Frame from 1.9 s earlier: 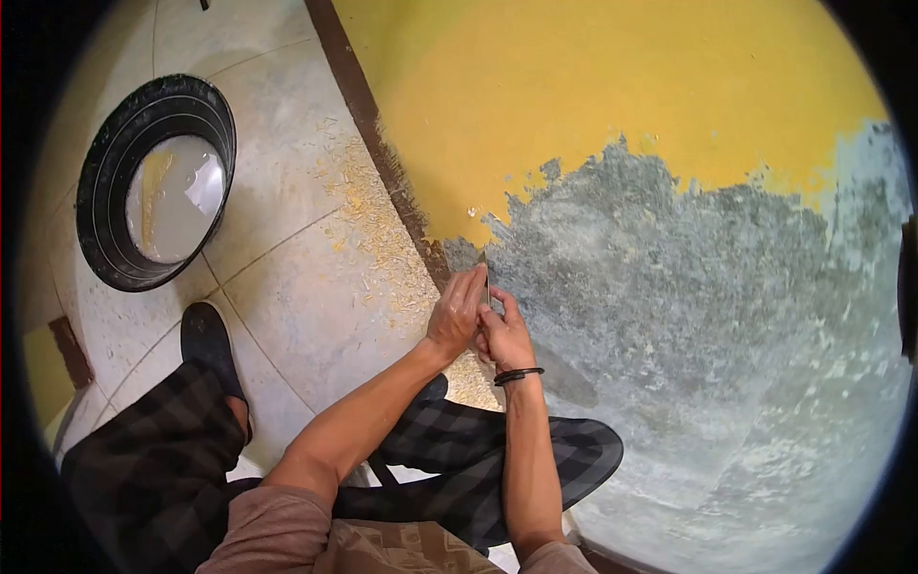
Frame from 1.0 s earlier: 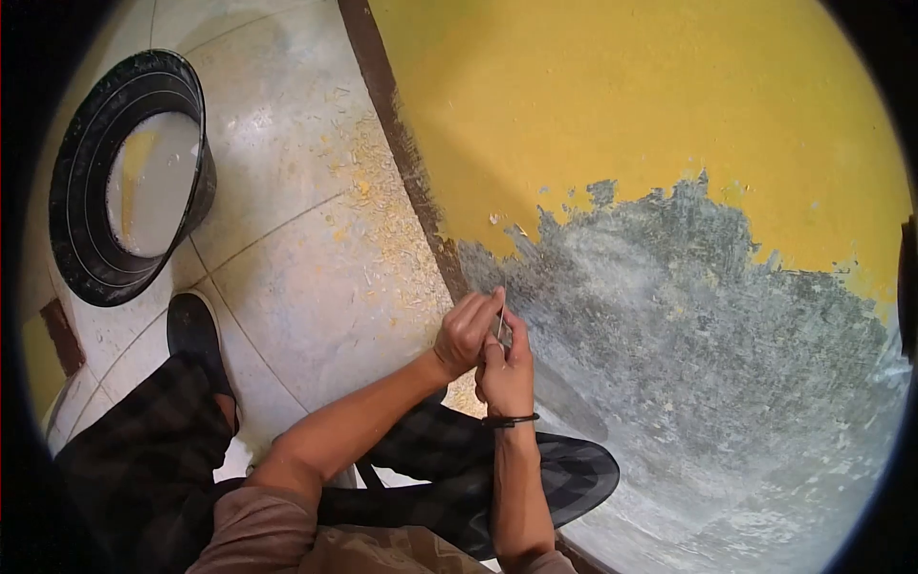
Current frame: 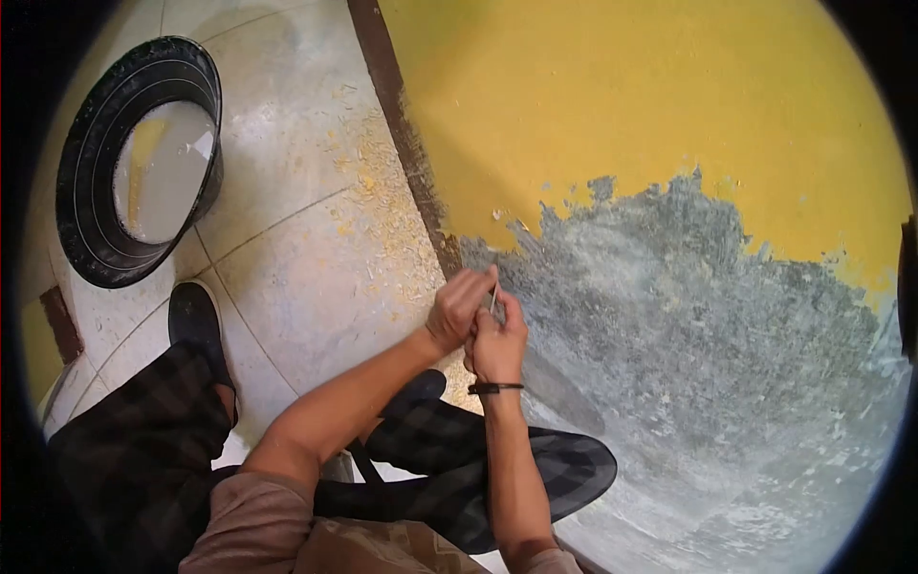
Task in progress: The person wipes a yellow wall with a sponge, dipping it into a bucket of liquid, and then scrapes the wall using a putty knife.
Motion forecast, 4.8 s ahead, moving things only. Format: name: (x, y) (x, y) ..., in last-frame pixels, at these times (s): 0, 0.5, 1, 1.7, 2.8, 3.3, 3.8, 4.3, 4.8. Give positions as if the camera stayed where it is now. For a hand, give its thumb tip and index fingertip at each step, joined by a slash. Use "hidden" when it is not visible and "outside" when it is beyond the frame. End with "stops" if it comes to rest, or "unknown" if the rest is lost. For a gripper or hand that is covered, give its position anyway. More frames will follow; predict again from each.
left hand: (498, 306)/(496, 273) (486, 297)/(490, 264) (507, 311)/(502, 274) (495, 302)/(500, 277) (492, 290)/(496, 315) (506, 272)/(510, 300) (503, 264)/(508, 293) (501, 258)/(505, 289) (507, 268)/(512, 293)
right hand: (484, 317)/(489, 300) (481, 307)/(485, 290) (491, 320)/(501, 299) (499, 321)/(506, 304) (493, 334)/(507, 299) (500, 323)/(509, 290) (499, 319)/(506, 288) (489, 314)/(497, 288) (497, 316)/(503, 290)

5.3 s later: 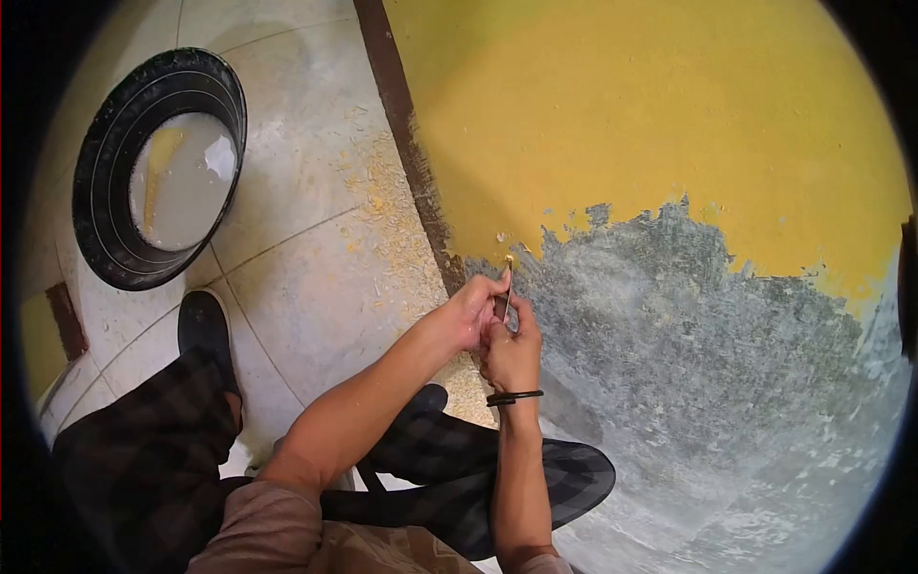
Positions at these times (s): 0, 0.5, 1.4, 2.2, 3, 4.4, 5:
metal putty knife: (502, 307) (522, 329) (503, 311) (523, 309) (511, 310) (514, 300) (521, 310)
left hand: (507, 271)/(508, 299) (519, 291)/(524, 310) (509, 281)/(514, 315) (523, 304)/(523, 290) (507, 282)/(506, 289) (499, 258)/(512, 279) (532, 289)/(520, 283)
right hand: (499, 330)/(505, 305) (512, 345)/(517, 323) (491, 332)/(505, 307) (519, 344)/(529, 303) (497, 327)/(511, 290) (506, 319)/(519, 288) (509, 321)/(520, 292)

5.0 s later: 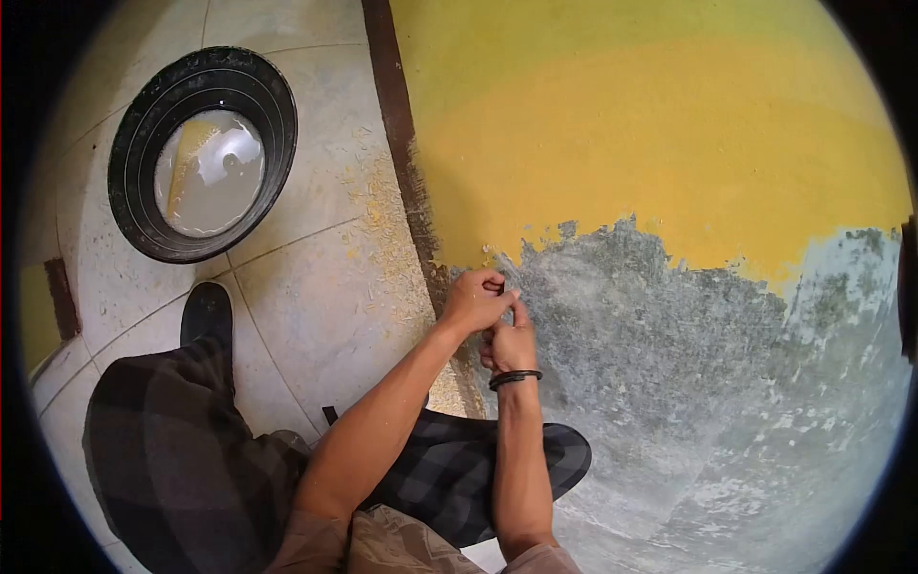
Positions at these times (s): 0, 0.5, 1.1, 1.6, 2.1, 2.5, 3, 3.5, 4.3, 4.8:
metal putty knife: (503, 307) (499, 302) (498, 306) (496, 312) (494, 308) (487, 307) (486, 298) (493, 308) (483, 281) (504, 304)
left hand: (513, 289)/(502, 286) (501, 280)/(495, 277) (505, 284)/(500, 286) (497, 293)/(495, 309) (493, 278)/(493, 301) (493, 281)/(495, 298) (486, 275)/(494, 298) (492, 276)/(499, 300) (486, 254)/(493, 272) (511, 273)/(505, 299)
right hand: (494, 316)/(502, 293) (487, 306)/(493, 286) (490, 319)/(500, 296) (490, 323)/(498, 301) (490, 325)/(494, 299) (482, 320)/(489, 300) (484, 314)/(492, 289) (487, 318)/(494, 296) (481, 291)/(488, 275) (497, 322)/(505, 302)

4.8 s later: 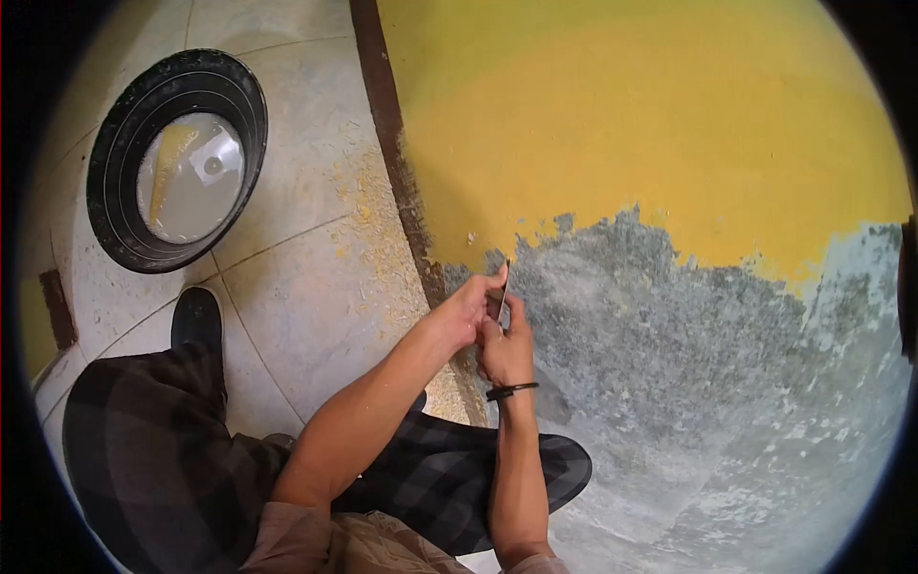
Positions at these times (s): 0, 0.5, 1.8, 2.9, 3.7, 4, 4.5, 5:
left hand: (505, 270)/(500, 299) (508, 272)/(508, 291) (509, 263)/(510, 287) (512, 258)/(514, 279) (458, 248)/(462, 270) (482, 275)/(476, 289) (510, 270)/(508, 294) (508, 260)/(507, 285)
right hand: (491, 323)/(499, 301) (494, 318)/(504, 297) (494, 320)/(503, 300) (498, 315)/(506, 297) (494, 310)/(508, 297) (479, 317)/(495, 309) (493, 316)/(511, 288) (493, 311)/(513, 278)

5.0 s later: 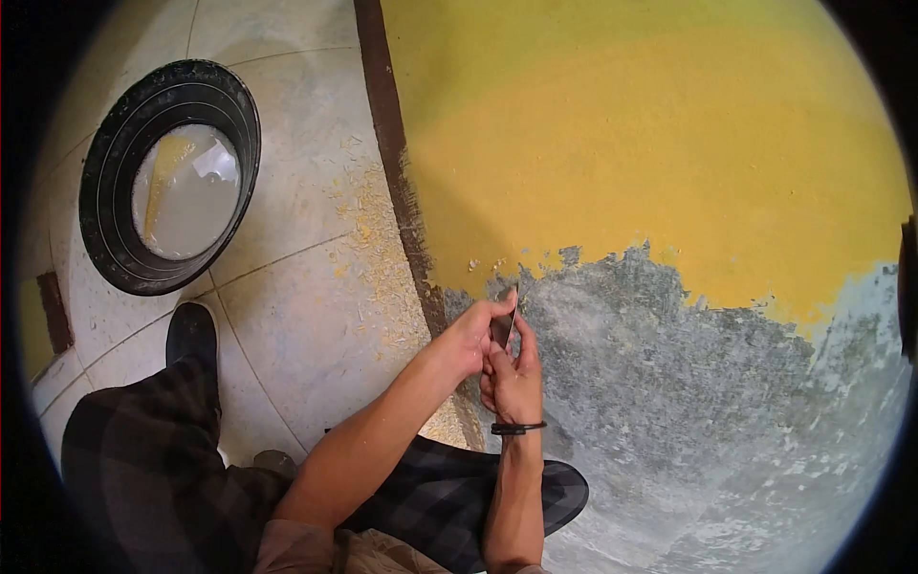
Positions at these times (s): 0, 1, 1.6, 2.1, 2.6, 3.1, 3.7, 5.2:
metal putty knife: (502, 329) (506, 333) (497, 321) (499, 317) (502, 320) (501, 317) (503, 314) (503, 302)
left hand: (511, 290)/(508, 316) (510, 294)/(514, 327) (506, 291)/(507, 325) (503, 279)/(502, 306) (508, 282)/(508, 318) (507, 280)/(510, 315) (510, 282)/(509, 310) (511, 266)/(515, 283)
right hand: (493, 343)/(515, 309) (500, 351)/(513, 321) (495, 343)/(504, 316) (490, 332)/(502, 305) (495, 338)/(509, 312) (494, 339)/(509, 314) (495, 338)/(510, 314) (492, 317)/(499, 304)

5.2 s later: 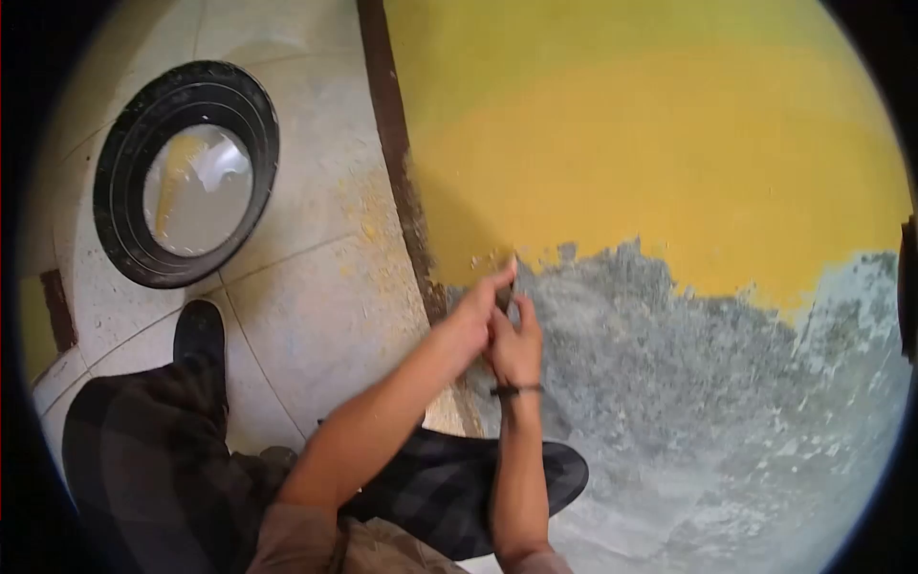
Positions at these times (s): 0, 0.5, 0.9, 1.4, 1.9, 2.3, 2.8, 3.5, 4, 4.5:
metal putty knife: (505, 296) (520, 316) (523, 315) (528, 314) (531, 291) (540, 311) (536, 305) (536, 300) (536, 311) (529, 295)
left hand: (512, 262)/(516, 278) (531, 284)/(522, 315) (533, 278)/(529, 310) (535, 269)/(530, 299) (545, 262)/(542, 297) (553, 276)/(549, 303) (542, 264)/(541, 297) (548, 270)/(543, 297) (549, 268)/(539, 292) (539, 267)/(537, 292)
right hand: (494, 309)/(501, 297) (510, 336)/(520, 321) (514, 335)/(521, 322) (517, 330)/(527, 316) (521, 311)/(527, 300) (529, 331)/(538, 321) (525, 319)/(533, 308) (526, 321)/(534, 313) (524, 325)/(530, 317) (516, 321)/(522, 314)

